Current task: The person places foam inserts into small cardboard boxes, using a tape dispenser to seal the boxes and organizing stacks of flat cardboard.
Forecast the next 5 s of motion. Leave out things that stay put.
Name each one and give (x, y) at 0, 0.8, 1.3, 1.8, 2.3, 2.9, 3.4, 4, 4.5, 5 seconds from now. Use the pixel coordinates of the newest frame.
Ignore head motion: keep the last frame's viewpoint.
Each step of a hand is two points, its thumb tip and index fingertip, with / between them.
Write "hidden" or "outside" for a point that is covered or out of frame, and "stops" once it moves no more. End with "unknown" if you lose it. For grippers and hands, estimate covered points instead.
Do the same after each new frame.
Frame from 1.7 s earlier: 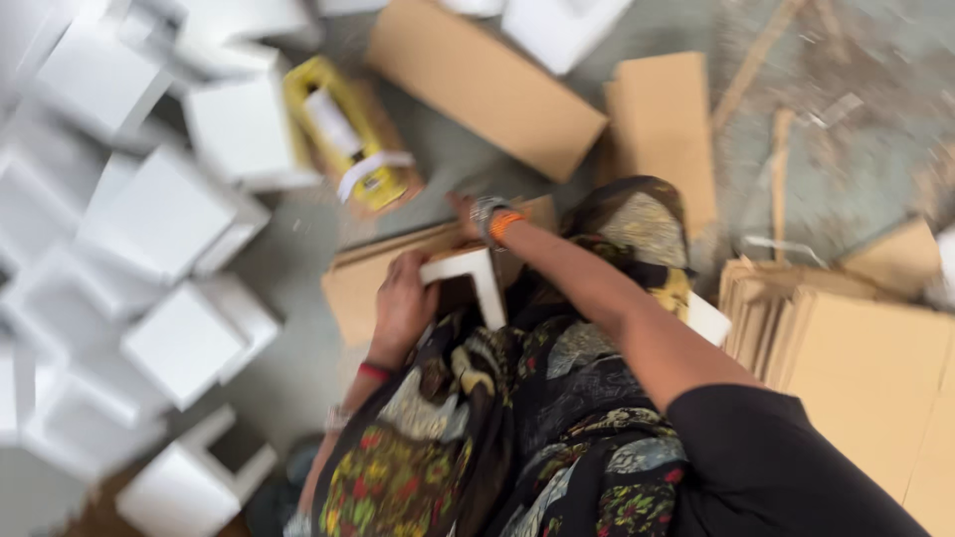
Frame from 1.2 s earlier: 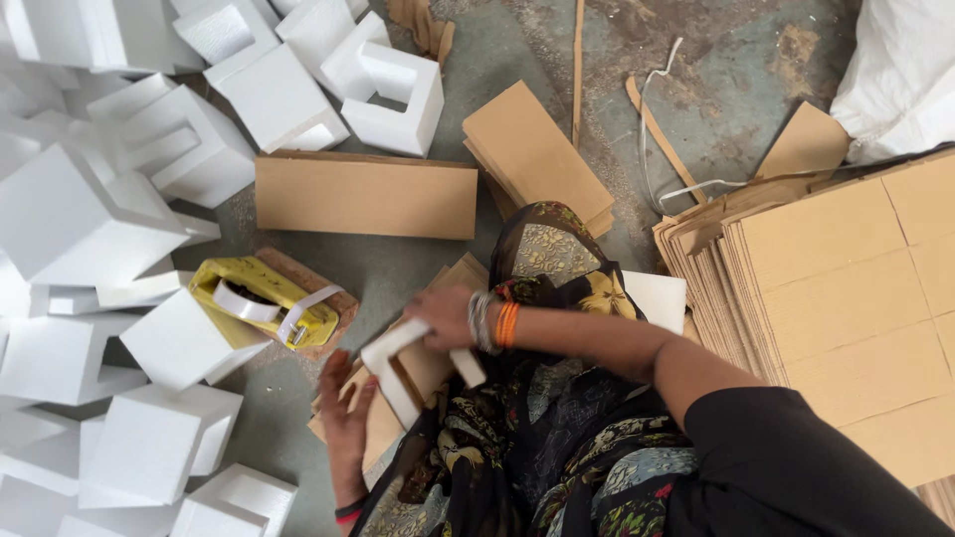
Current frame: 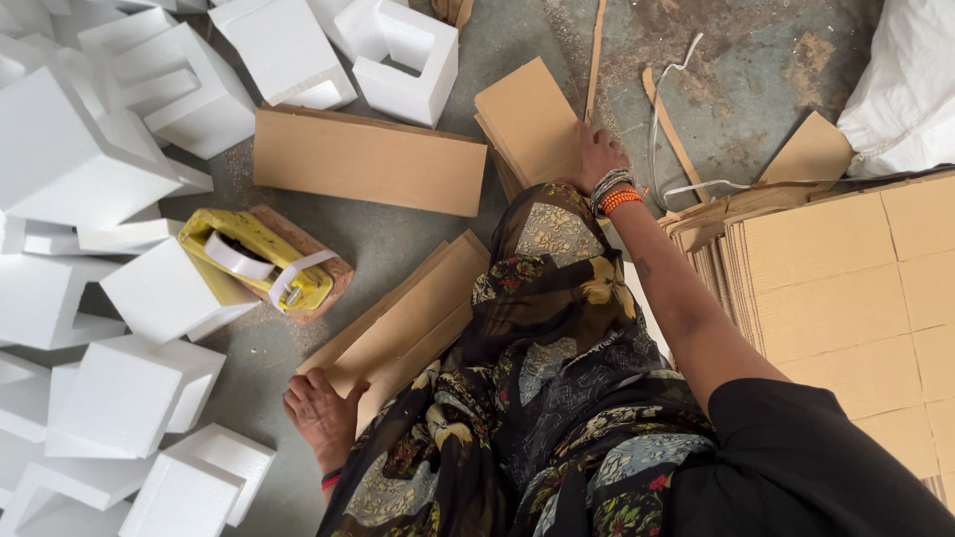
white U-shaped foam insert: (406, 63) (406, 63) (434, 56) (358, 254) (352, 307) (352, 331) (350, 335) (355, 335) (334, 331) (356, 344)
long brown cardboard strip: (391, 318) (391, 318) (337, 293) (332, 338) (339, 344) (391, 287) (401, 284) (405, 298) (366, 359) (367, 352)
left hand: (368, 385)/(318, 376) (339, 369)/(303, 357) (322, 374)/(280, 357) (306, 385)/(258, 394) (335, 371)/(339, 362) (351, 353)/(306, 337) (349, 358)/(300, 339) (356, 355)/(300, 340) (364, 367)/(288, 361) (393, 376)/(314, 367)
right hand: (559, 184)/(584, 120) (446, 128)/(442, 74) (441, 69)/(451, 32) (388, 311)/(393, 286) (386, 361)/(367, 324) (424, 330)/(415, 322) (435, 264)/(433, 211) (404, 286)/(410, 241) (395, 346)/(386, 285) (408, 359)/(391, 294)

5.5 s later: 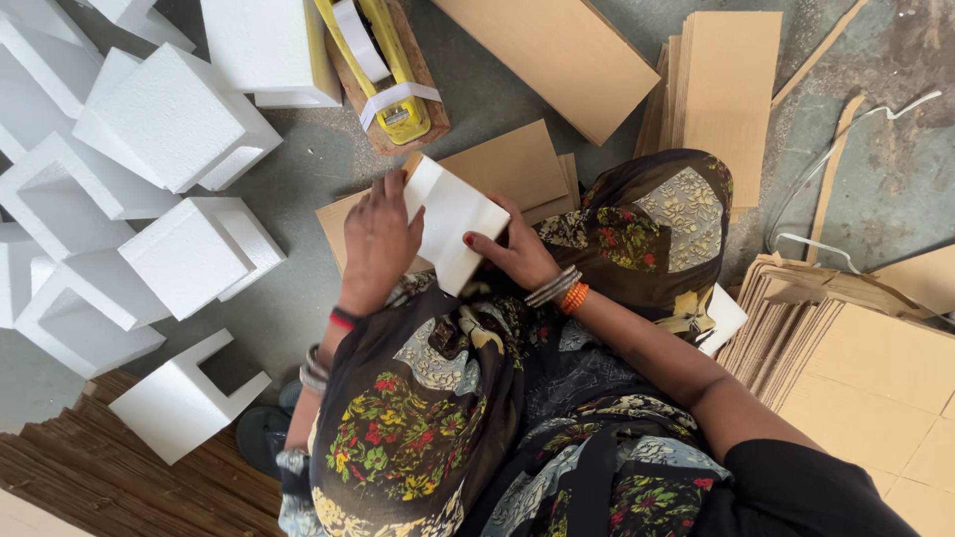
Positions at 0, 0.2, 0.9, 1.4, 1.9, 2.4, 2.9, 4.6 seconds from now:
white U-shaped foam insert: (451, 221) (440, 214) (436, 204) stops
long brown cardboard strip: (485, 246) (463, 252) (461, 244) (477, 229) hidden hidden hidden hidden
left hand: (420, 214)/(398, 180) (414, 194)/(394, 163) (449, 212)/(389, 150) (458, 247)/(388, 148) (456, 250)/(388, 150) (456, 247)/(386, 148) (453, 247)/(386, 148) (448, 253)/(381, 155)
right hand: (471, 243)/(493, 194) (464, 252)/(479, 198) (462, 240)/(473, 201) (493, 221)/(491, 181) (724, 112)/(730, 2) (676, 126)/(721, 59) (695, 130)/(768, 66) (733, 79)/(771, 25)

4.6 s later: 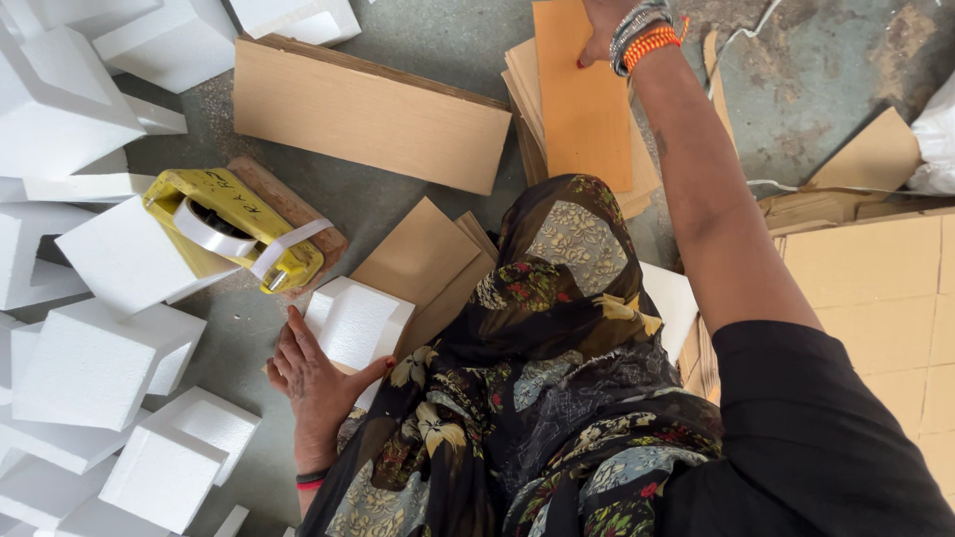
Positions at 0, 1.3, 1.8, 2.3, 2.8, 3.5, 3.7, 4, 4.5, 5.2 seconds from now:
white U-shaped foam insert: (358, 325) (358, 326) (354, 328) (353, 328) (353, 329) (352, 327) (353, 328) (352, 330) (352, 327) (387, 338)
short cardboard strip with orange side: (582, 98) (576, 127) (572, 153) (606, 111) (612, 112) (616, 99) (619, 87) (614, 87) (391, 219) (300, 406)
left hand: (393, 362)/(288, 311) (393, 359)/(289, 306) (389, 360)/(287, 307) (386, 357)/(284, 307) (382, 358)/(282, 307) (381, 357)/(281, 307) (381, 358)/(283, 308) (383, 359)/(284, 312) (386, 353)/(275, 304) (343, 335)/(328, 310)
right hand: (580, 66)/(588, 3) (588, 91)/(580, 15) (596, 105)/(576, 82) (603, 223)/(590, 166) (605, 207)/(588, 152) (584, 190)/(576, 138) (604, 143)/(586, 119) (606, 123)/(606, 77) (535, 165)/(524, 147) (415, 377)/(395, 368)

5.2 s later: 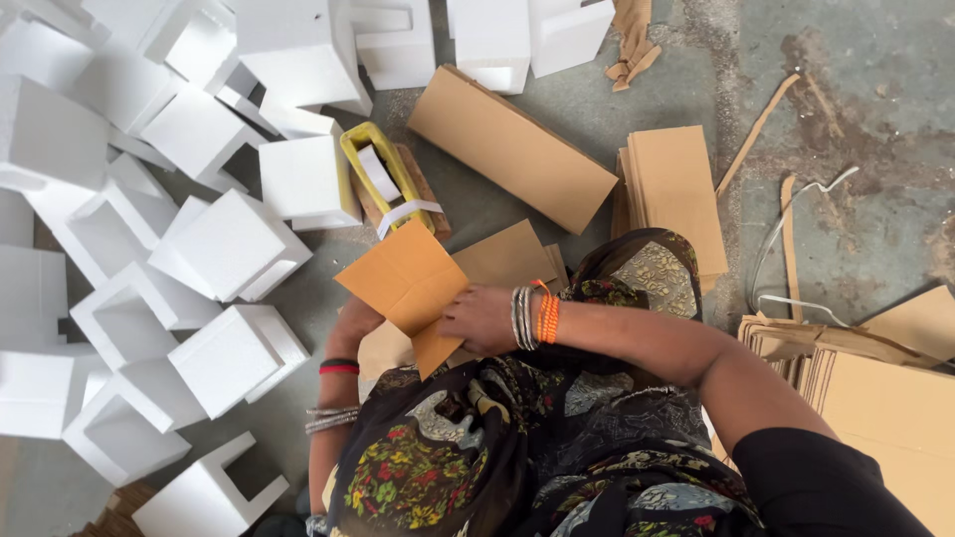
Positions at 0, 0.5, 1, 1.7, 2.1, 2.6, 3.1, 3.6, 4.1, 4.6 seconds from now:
white U-shaped foam insert: (442, 314) (448, 332) (435, 293) (438, 293) (439, 295) (439, 294) (437, 296) stops
short cardboard strip with orange side: (410, 291) (397, 277) (408, 312) (419, 322) (439, 297) (438, 298) (440, 297) (438, 304) stops
left hand: (403, 298)/(401, 273) (404, 307)/(402, 271) (410, 287)/(417, 255) (430, 286)/(415, 259) (426, 289)/(404, 264) (421, 286)/(402, 253) (412, 291)/(389, 275) (421, 288)/(390, 272) (411, 295)/(386, 272) (413, 295)/(393, 276)
right hand: (466, 345)/(452, 330) (451, 314)/(437, 318) (432, 331)/(452, 323) (432, 329)/(428, 302) (446, 328)/(462, 321) (476, 323)/(459, 286) (498, 288)/(471, 257) (450, 293)/(434, 243) (439, 279)/(439, 245) (440, 278)/(441, 252)

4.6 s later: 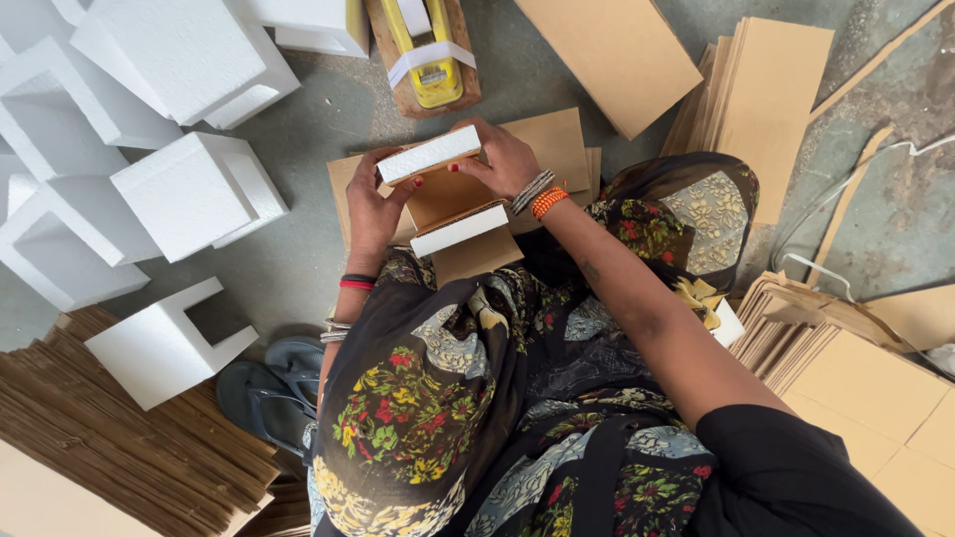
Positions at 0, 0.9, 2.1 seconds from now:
short cardboard strip with orange side: (446, 198) (445, 195) (456, 182)
left hand: (419, 181)/(398, 152) (418, 160)/(389, 149) (441, 159)/(421, 121)
right hand: (454, 166)/(460, 133) (452, 164)/(461, 125) (477, 147)/(453, 117)

